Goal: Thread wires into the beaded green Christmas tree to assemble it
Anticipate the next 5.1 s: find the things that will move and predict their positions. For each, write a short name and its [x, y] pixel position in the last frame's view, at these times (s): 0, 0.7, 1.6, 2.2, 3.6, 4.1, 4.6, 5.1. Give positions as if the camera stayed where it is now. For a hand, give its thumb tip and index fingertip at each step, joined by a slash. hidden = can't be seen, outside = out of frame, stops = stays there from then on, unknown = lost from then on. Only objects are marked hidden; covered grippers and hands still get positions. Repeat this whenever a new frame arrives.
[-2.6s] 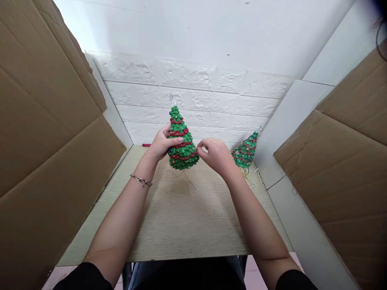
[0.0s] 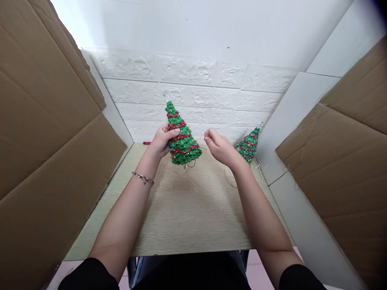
thin yellow wire: [206, 148] [205, 155] [204, 135] [204, 144] [207, 140] [207, 148] stops
left hand: [182, 131]/[180, 127] [183, 129]/[181, 127] [178, 126]/[180, 128] [185, 131]/[186, 133] [184, 129]/[185, 130] [184, 129]/[186, 131] [181, 127]/[183, 129] [181, 127]/[183, 129]
right hand: [205, 138]/[204, 141] [205, 153]/[205, 152] [210, 136]/[207, 138] [207, 138]/[208, 142] [214, 137]/[208, 131] [201, 135]/[200, 135] [208, 144]/[210, 153] [216, 143]/[215, 149]

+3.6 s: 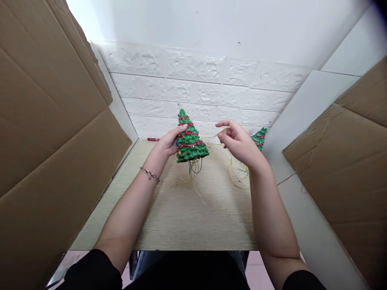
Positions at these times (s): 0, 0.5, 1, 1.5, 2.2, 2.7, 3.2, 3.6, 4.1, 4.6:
thin yellow wire: [213, 138] [213, 146] [212, 145] [214, 143] [219, 146] [215, 142] [207, 145] [208, 146] [209, 141] [204, 142]
left hand: [189, 125]/[191, 127] [189, 126]/[191, 128] [187, 124]/[188, 125] [186, 124]/[189, 126] [186, 124]/[188, 127] [189, 126]/[189, 128] [191, 127]/[191, 130] [194, 131]/[194, 135] [195, 130]/[194, 132] [193, 129]/[192, 132]
right hand: [220, 135]/[215, 128] [207, 132]/[206, 132] [214, 142]/[216, 151] [222, 141]/[221, 147] [227, 140]/[226, 146] [219, 135]/[218, 139] [211, 145]/[207, 148] [215, 143]/[208, 140] [216, 131]/[213, 129] [204, 137]/[204, 139]

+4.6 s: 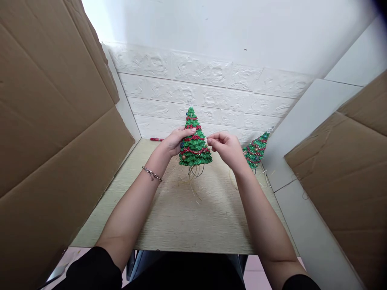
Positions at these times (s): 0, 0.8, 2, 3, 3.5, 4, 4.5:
green Christmas tree with red garland: [194, 140] [190, 137] [196, 131] [192, 141] [192, 141] [187, 143] [188, 140]
thin yellow wire: [208, 144] hidden hidden [213, 176] [211, 176] [208, 181] [205, 186]
left hand: [198, 131]/[196, 133] [193, 124]/[193, 128] [194, 122]/[194, 112] [202, 127]/[194, 125] [200, 133]/[194, 123] [184, 127]/[184, 114] [182, 126]/[187, 112]
right hand: [208, 139]/[208, 140] [202, 143]/[197, 133] [214, 151]/[216, 157] [194, 167]/[213, 166] [195, 160]/[212, 169] [208, 174]/[207, 166] [208, 163]/[211, 168]

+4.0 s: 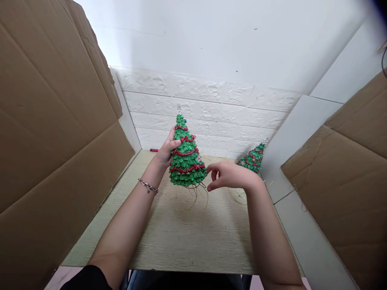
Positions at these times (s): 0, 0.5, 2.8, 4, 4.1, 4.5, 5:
green Christmas tree with red garland: [186, 155] [186, 153] [189, 152] [197, 173] [197, 173] [196, 175] [194, 165]
thin yellow wire: [206, 193] [203, 198] [197, 197] [185, 217] [183, 218] [180, 220] [188, 210]
thin yellow wire: hidden hidden hidden [215, 137] [216, 132] [227, 137] [233, 154]
left hand: [182, 141]/[183, 128] [180, 140]/[186, 127] [197, 156]/[196, 144] [200, 178]/[212, 163] [200, 178]/[212, 163] [200, 180]/[210, 168] [202, 169]/[204, 156]
right hand: [206, 186]/[205, 178] [206, 174]/[209, 179] unknown

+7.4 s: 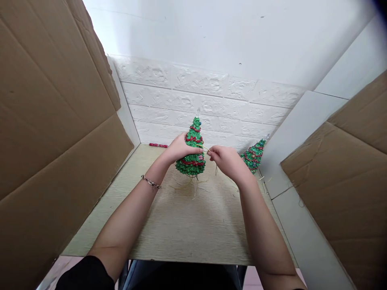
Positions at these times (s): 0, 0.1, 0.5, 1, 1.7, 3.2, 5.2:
green Christmas tree with red garland: [192, 151] [193, 151] [194, 153] [191, 149] [192, 154] [196, 159] [177, 136]
thin yellow wire: [195, 189] [195, 190] [195, 191] [196, 190] [190, 190] [191, 194] [198, 175]
thin yellow wire: [210, 155] [207, 149] [205, 147] [207, 152] [210, 152] [222, 168] [202, 170]
left hand: [204, 151]/[198, 140] [205, 152]/[199, 140] [205, 155]/[200, 142] [203, 150]/[199, 139] [204, 156]/[198, 141] [208, 161]/[205, 147] [180, 127]/[181, 128]
right hand: [209, 152]/[209, 158] [210, 148]/[207, 151] [209, 147]/[206, 151] [207, 158]/[207, 146] [214, 149]/[212, 149] [206, 152]/[215, 164] [209, 139]/[201, 146]

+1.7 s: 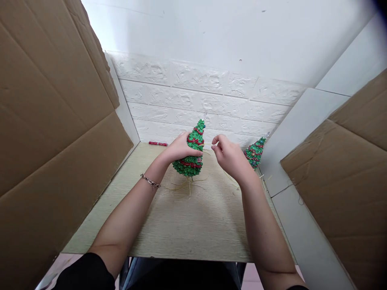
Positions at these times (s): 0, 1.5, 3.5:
green Christmas tree with red garland: [192, 152] [195, 157] [177, 134]
thin yellow wire: [190, 188] [191, 192] [197, 174]
thin yellow wire: [209, 150] [222, 166] [201, 168]
left hand: [204, 154]/[197, 139] [207, 160]/[204, 145] [179, 125]/[180, 126]
right hand: [214, 147]/[212, 147] [206, 150]/[214, 162] [209, 137]/[201, 144]

